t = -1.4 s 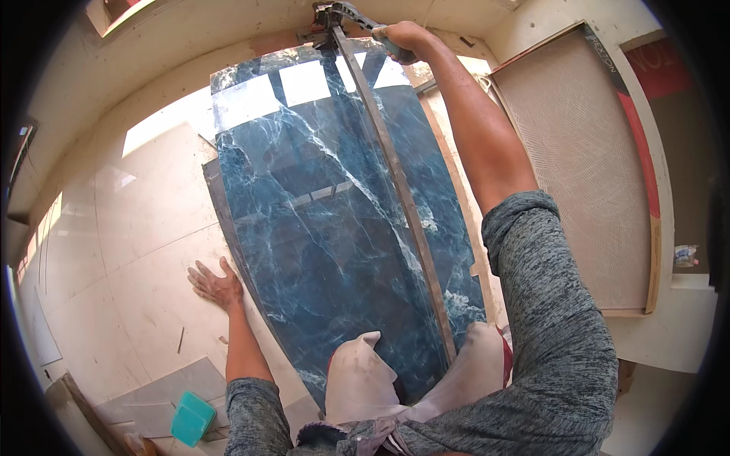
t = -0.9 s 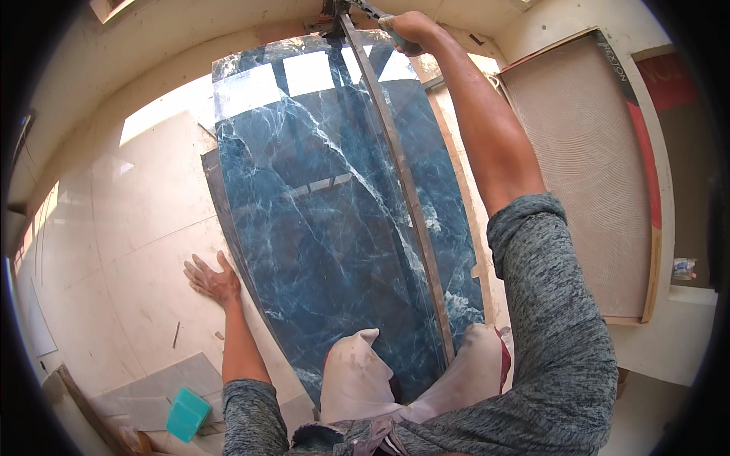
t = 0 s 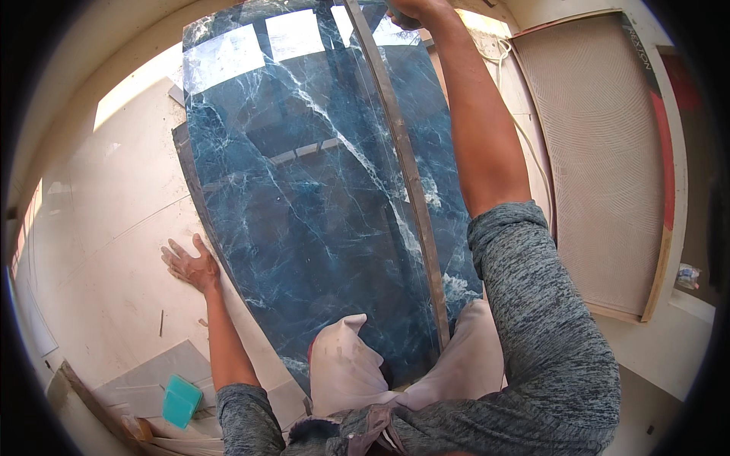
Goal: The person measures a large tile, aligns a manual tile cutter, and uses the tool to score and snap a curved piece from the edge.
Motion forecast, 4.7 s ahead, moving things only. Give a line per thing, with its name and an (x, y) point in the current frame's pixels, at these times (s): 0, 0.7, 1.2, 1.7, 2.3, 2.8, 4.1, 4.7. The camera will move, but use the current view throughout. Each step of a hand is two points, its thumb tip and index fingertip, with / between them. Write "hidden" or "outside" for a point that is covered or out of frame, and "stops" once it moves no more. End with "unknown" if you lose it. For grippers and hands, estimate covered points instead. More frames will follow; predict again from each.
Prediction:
manual tile cutter with teal-grip lever: (394, 14) hidden hidden (371, 64) outside outside outside (381, 98)
left hand: (197, 235)/(170, 241) (197, 234)/(169, 239) (198, 240)/(169, 245) (194, 239)/(168, 243) outside/(342, 42) (413, 18)/(361, 38) outside/(403, 24) (462, 201)/(450, 215)
right hand: outside/(384, 9) outside outside/(378, 6) (367, 1)/(373, 10) (354, 22)/(368, 32) (354, 37)/(368, 50) (403, 30)/(421, 50) (510, 293)/(503, 281)

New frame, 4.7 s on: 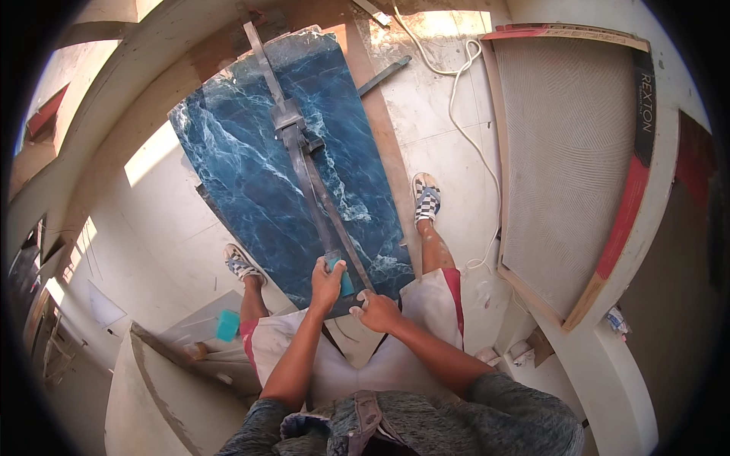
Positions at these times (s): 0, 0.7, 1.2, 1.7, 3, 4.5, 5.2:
manual tile cutter with teal-grip lever: (308, 188) (299, 197) (289, 181) (309, 183) (300, 201) (302, 213) (302, 213)
blue marble tile strip: (354, 165) (354, 165) (354, 165) (354, 165) (351, 166) (375, 208) (380, 214)
left hand: (341, 262)/(337, 266) (335, 271)/(332, 272) (332, 249)/(316, 252) (342, 246)/(327, 249) (337, 267)/(316, 273) (387, 286)/(395, 289) (398, 298)/(404, 293)
right hand: (352, 308)/(363, 296) (395, 218)/(397, 211) (405, 233)/(406, 228) (415, 240)/(414, 238) (358, 112)/(355, 113) (365, 86)/(362, 89) (358, 57)/(354, 65)

